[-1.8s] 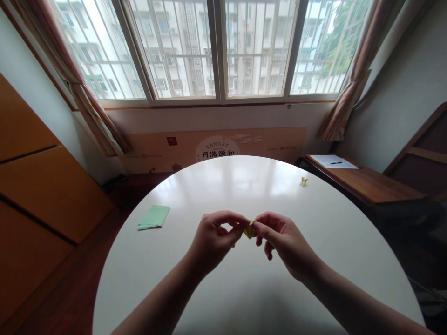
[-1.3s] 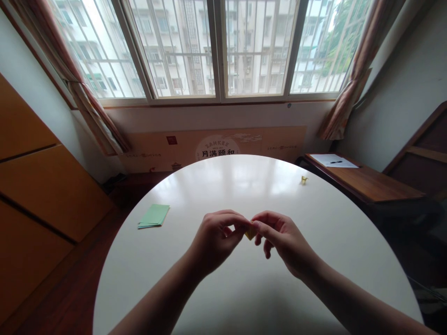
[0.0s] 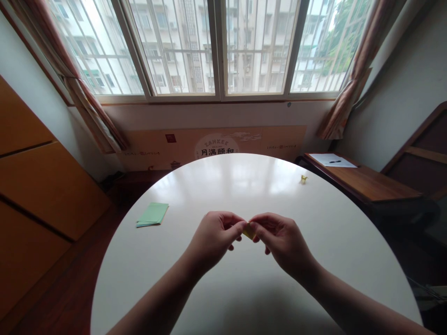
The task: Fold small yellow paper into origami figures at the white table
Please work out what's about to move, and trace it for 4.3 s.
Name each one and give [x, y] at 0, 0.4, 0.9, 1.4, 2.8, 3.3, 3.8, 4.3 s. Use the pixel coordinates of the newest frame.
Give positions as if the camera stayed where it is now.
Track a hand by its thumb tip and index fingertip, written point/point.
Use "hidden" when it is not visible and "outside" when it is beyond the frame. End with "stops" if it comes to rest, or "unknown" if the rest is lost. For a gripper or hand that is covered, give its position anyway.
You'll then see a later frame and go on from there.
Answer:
partly folded yellow origami paper: [249, 232] [248, 228] [249, 229] [247, 241] [250, 232] [250, 233] [249, 231] [249, 236]
left hand: [248, 226]/[250, 231] [245, 223]/[249, 227] [247, 225]/[250, 232] [244, 239]/[246, 245] [242, 232]/[244, 239] [245, 234]/[245, 242] [245, 228]/[245, 239] [246, 233]/[240, 245]
right hand: [251, 225]/[248, 227] [246, 226]/[245, 229] [251, 227]/[247, 232] [250, 239]/[249, 247] [252, 235]/[250, 239] [250, 236]/[250, 240] [248, 233]/[250, 238] [245, 239]/[250, 246]

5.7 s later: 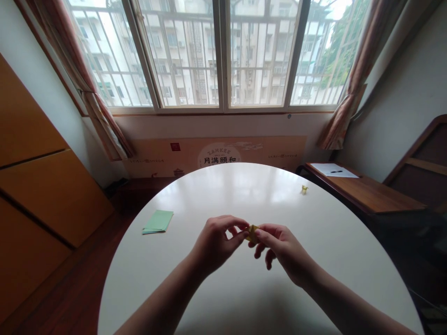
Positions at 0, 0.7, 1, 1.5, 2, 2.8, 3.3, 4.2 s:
left hand: [247, 233]/[250, 232] [249, 229]/[243, 228] [245, 230]/[251, 225] [249, 232]/[250, 234] [247, 231]/[250, 231] [248, 238]/[257, 227] [252, 241]/[257, 227] [254, 242]/[260, 226]

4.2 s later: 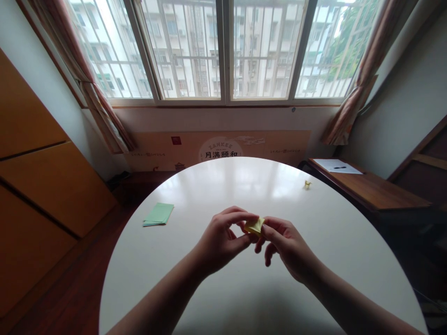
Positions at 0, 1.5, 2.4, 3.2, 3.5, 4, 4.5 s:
left hand: [254, 236]/[261, 220] [253, 239]/[263, 225] [248, 224]/[254, 222] [250, 227]/[248, 225] [251, 227]/[248, 222] [252, 229]/[252, 227] [254, 227]/[252, 228]
right hand: [257, 227]/[250, 233] [252, 228]/[245, 234] [261, 226]/[256, 223] [257, 233]/[255, 230] [256, 233]/[252, 226] stops

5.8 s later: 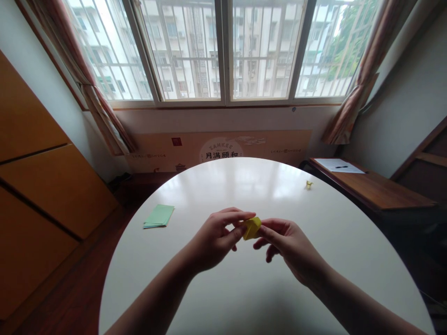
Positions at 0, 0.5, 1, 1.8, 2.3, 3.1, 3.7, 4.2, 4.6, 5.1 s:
partly folded yellow origami paper: [251, 228] [252, 231] [253, 227] [257, 223] [255, 226] [252, 233] [254, 236] [252, 237] [254, 236] [255, 233]
left hand: [246, 226]/[259, 218] [255, 229]/[256, 224] [256, 223]/[252, 223] [256, 225]/[252, 223] [245, 226]/[252, 218] [244, 236]/[255, 227] [243, 232]/[246, 232] [251, 239]/[253, 230] [247, 231]/[250, 227] [250, 228]/[253, 226]
right hand: [257, 228]/[249, 228] [256, 231]/[249, 229] [254, 229]/[248, 228] [255, 229]/[257, 218] [253, 232]/[256, 217] [254, 240]/[256, 233] [257, 243]/[256, 235] [257, 243]/[256, 235] [257, 242]/[257, 234] [257, 238]/[257, 232]

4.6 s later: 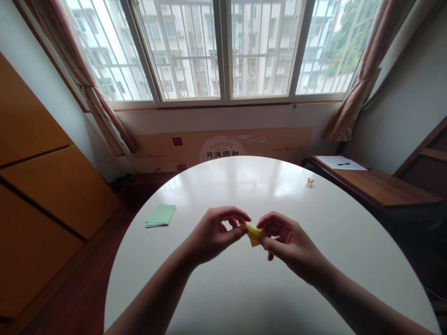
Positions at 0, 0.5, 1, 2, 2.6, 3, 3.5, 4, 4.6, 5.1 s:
partly folded yellow origami paper: [254, 234] [255, 231] [256, 229] [257, 225] [257, 225] [257, 225] [257, 226] [256, 229] [254, 225] [254, 225]
left hand: [247, 230]/[251, 226] [250, 226]/[253, 224] [249, 222]/[248, 216] [245, 224]/[249, 219] [249, 218]/[250, 215] [248, 214]/[246, 212] [242, 224]/[247, 225] [244, 224]/[244, 223] [248, 227]/[250, 224] [241, 222]/[248, 221]
right hand: [258, 240]/[257, 232] [257, 236]/[257, 231] [258, 236]/[256, 227] [261, 233]/[256, 218] [260, 233]/[255, 222] [259, 233]/[255, 222] [262, 234]/[257, 220] [262, 237]/[254, 221] [265, 233]/[250, 220] [263, 235]/[248, 219]

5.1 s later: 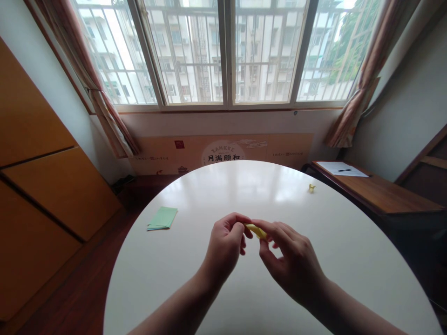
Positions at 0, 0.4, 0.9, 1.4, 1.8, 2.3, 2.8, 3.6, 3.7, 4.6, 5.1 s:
left hand: [244, 228]/[252, 226] [256, 224]/[253, 218] [254, 217]/[256, 221] [256, 218]/[256, 222] [253, 217]/[254, 222] [255, 218]/[253, 222] [258, 222]/[253, 223] [263, 227]/[261, 232] [262, 228]/[259, 234] [262, 233]/[256, 228] [255, 238]/[257, 236]
right hand: [267, 241]/[251, 224] [265, 234]/[262, 218] [262, 237]/[259, 225] [263, 238]/[254, 228] [260, 238]/[254, 225] [262, 239]/[252, 228] [262, 239]/[253, 226] [259, 234]/[258, 214] [261, 231]/[256, 216] [259, 233]/[256, 228] [260, 233]/[256, 228]

